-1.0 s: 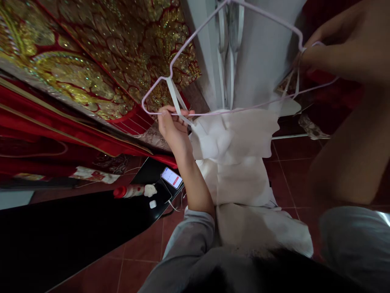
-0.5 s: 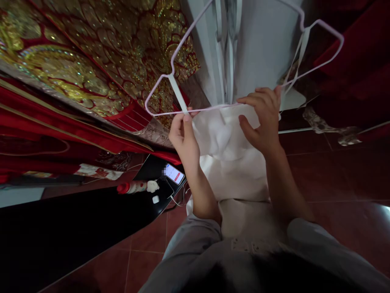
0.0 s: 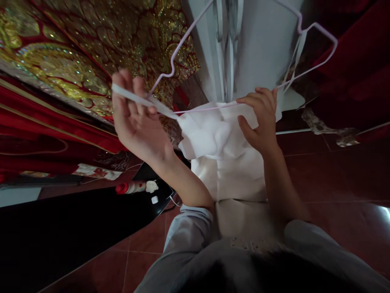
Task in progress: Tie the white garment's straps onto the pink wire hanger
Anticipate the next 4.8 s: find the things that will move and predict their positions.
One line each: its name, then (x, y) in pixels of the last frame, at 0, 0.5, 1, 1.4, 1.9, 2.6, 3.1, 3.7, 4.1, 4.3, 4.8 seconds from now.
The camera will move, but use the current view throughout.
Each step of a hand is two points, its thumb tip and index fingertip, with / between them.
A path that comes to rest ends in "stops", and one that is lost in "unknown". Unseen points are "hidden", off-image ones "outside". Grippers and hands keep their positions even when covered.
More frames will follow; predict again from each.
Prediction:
pink wire hanger: (235, 57) (233, 52) (234, 48) (238, 52) (230, 54) (241, 54) (234, 51) (254, 42) (241, 48) (251, 47) (259, 45)
white garment with straps: (225, 155) (232, 156) (235, 154) (235, 152) (231, 159) (230, 160) (230, 156) (237, 151) (237, 155) (236, 157) (232, 156)
left hand: (113, 98)/(124, 83) (177, 103)/(188, 108) (176, 102)/(187, 109) (178, 102)/(191, 108) (164, 125)/(158, 112) (167, 69)/(171, 85) (169, 113)/(173, 110) (177, 113)/(183, 116) (175, 110)/(180, 116) (177, 111)/(182, 117) (184, 115)/(193, 118)
right hand: (238, 119)/(236, 103) (250, 116)/(252, 94) (300, 62)/(296, 25) (351, 77)/(382, 51) (246, 113)/(249, 100) (248, 114)/(257, 99) (243, 120)/(250, 100) unknown

